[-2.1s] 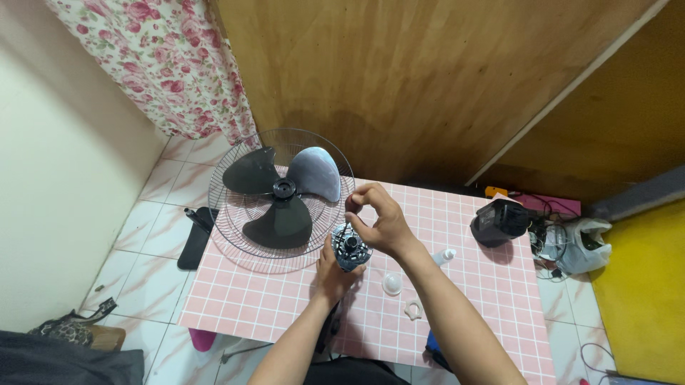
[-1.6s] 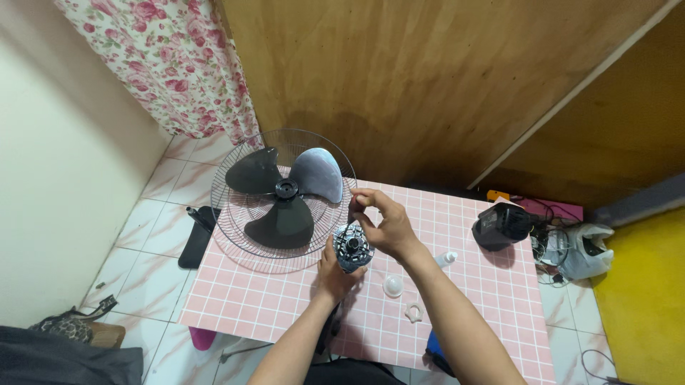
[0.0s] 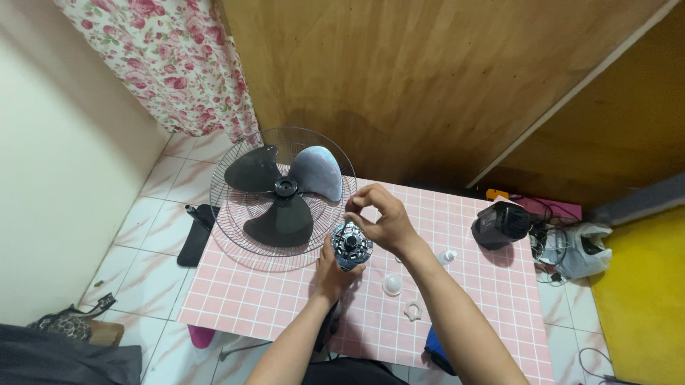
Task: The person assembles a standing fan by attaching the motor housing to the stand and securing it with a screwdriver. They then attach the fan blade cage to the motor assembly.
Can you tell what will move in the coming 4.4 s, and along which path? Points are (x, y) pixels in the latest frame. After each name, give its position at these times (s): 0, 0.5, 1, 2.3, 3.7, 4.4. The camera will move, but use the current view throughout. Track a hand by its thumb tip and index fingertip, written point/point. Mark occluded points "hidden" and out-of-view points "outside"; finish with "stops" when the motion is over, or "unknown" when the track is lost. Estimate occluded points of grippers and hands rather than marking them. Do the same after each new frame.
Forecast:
screwdriver with dark red handle: (350, 212) (353, 211) (355, 212) (356, 211) (419, 261) (419, 263)
right hand: (348, 214)/(358, 200) (350, 215)/(361, 204) (348, 213)/(365, 205) (352, 214)/(365, 205) (414, 291)/(415, 286) (408, 293)/(411, 289)

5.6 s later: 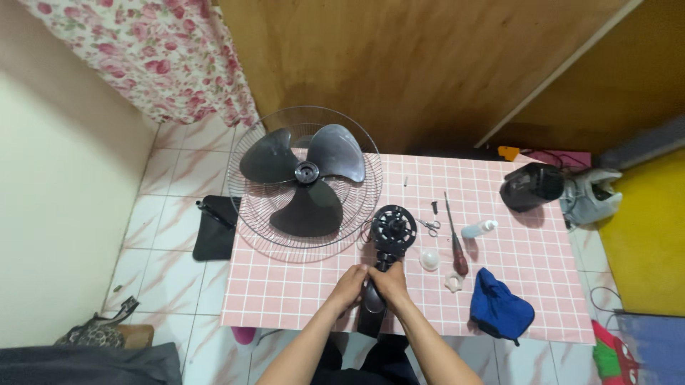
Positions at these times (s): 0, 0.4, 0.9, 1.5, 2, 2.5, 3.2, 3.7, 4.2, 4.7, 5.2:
fan motor assembly with black neck: (387, 244) (391, 248) (391, 258) stops
wire fan cage with black blades: (306, 174) (306, 174) (306, 174) (306, 174) (306, 174) (306, 174) (313, 172) (397, 157) (567, 225) (572, 283) (553, 279)
left hand: (363, 268)/(368, 270) (379, 269)/(380, 271) (394, 271)/(394, 279) (392, 274)/(378, 270) (392, 278)/(377, 273) (283, 234)/(273, 240) (281, 232)/(280, 227) (347, 234)/(347, 225) (488, 282)/(478, 261) (504, 324)/(493, 305) (496, 318)/(484, 303)
right hand: (369, 268)/(382, 259) (379, 275)/(385, 260) (391, 281)/(389, 275) (390, 285)/(388, 280) (391, 289)/(402, 289) (380, 199)/(390, 191) (380, 193)/(389, 188) (480, 214)/(489, 204) (641, 322)/(650, 305) (637, 373)/(648, 364) (617, 353)/(624, 344)

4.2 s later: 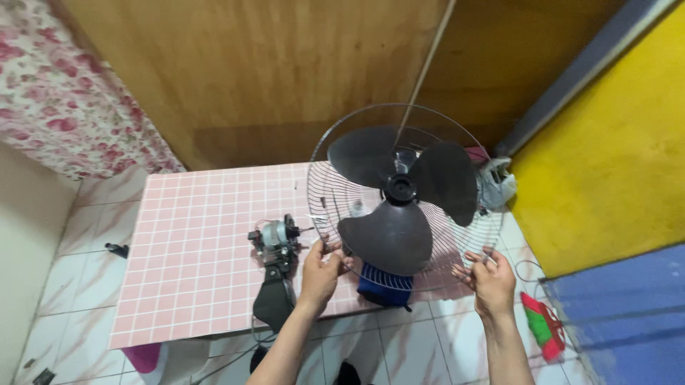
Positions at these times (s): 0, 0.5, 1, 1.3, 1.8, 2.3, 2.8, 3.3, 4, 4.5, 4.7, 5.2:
wire fan cage with black blades: (400, 191) (435, 246) (427, 248) (426, 246) (429, 245) (435, 233) stops
black fan stand with square base and pole: (118, 250) (118, 250) (118, 250) (118, 250) (118, 250) (118, 250) (118, 250) (118, 250) (118, 250) (118, 250) (118, 250) (73, 238)
left hand: (338, 252)/(333, 236) (380, 295)/(373, 280) (383, 294)/(375, 283) (384, 292)/(374, 280) (386, 286)/(360, 270) (342, 275)/(323, 249) (172, 339)/(146, 319) outside (24, 309)/(6, 299) (103, 271)/(91, 268) (114, 269)/(101, 263) (128, 257)/(125, 252)
right hand: (475, 264)/(483, 249) (503, 316)/(513, 308) (488, 304)/(496, 295) (485, 298)/(491, 289) (464, 293)/(501, 281) (383, 274)/(406, 246) (235, 313)/(253, 271) (117, 348)/(135, 303) (104, 259)/(111, 231) (93, 248)/(97, 238) (88, 249)/(97, 239) (98, 246)/(103, 236)

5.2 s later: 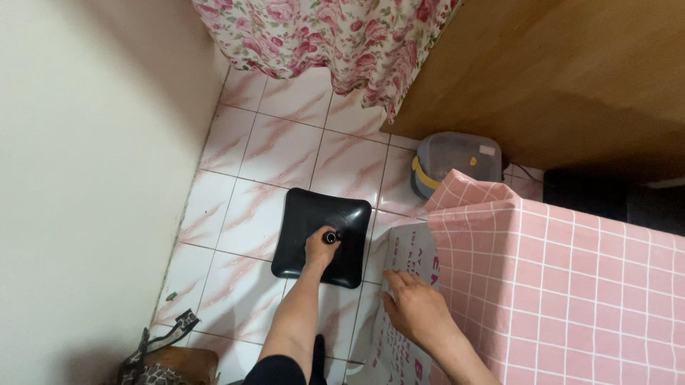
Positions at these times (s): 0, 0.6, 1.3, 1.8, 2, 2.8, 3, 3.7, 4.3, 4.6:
black fan stand with square base and pole: (323, 237) (307, 296) outside outside outside outside outside outside outside outside
left hand: (339, 245)/(334, 235) (329, 290)/(325, 273) unknown
right hand: (387, 301)/(388, 276) (366, 317)/(361, 288) outside outside outside (668, 373)/(677, 349) (660, 367)/(675, 345) (659, 372)/outside outside outside

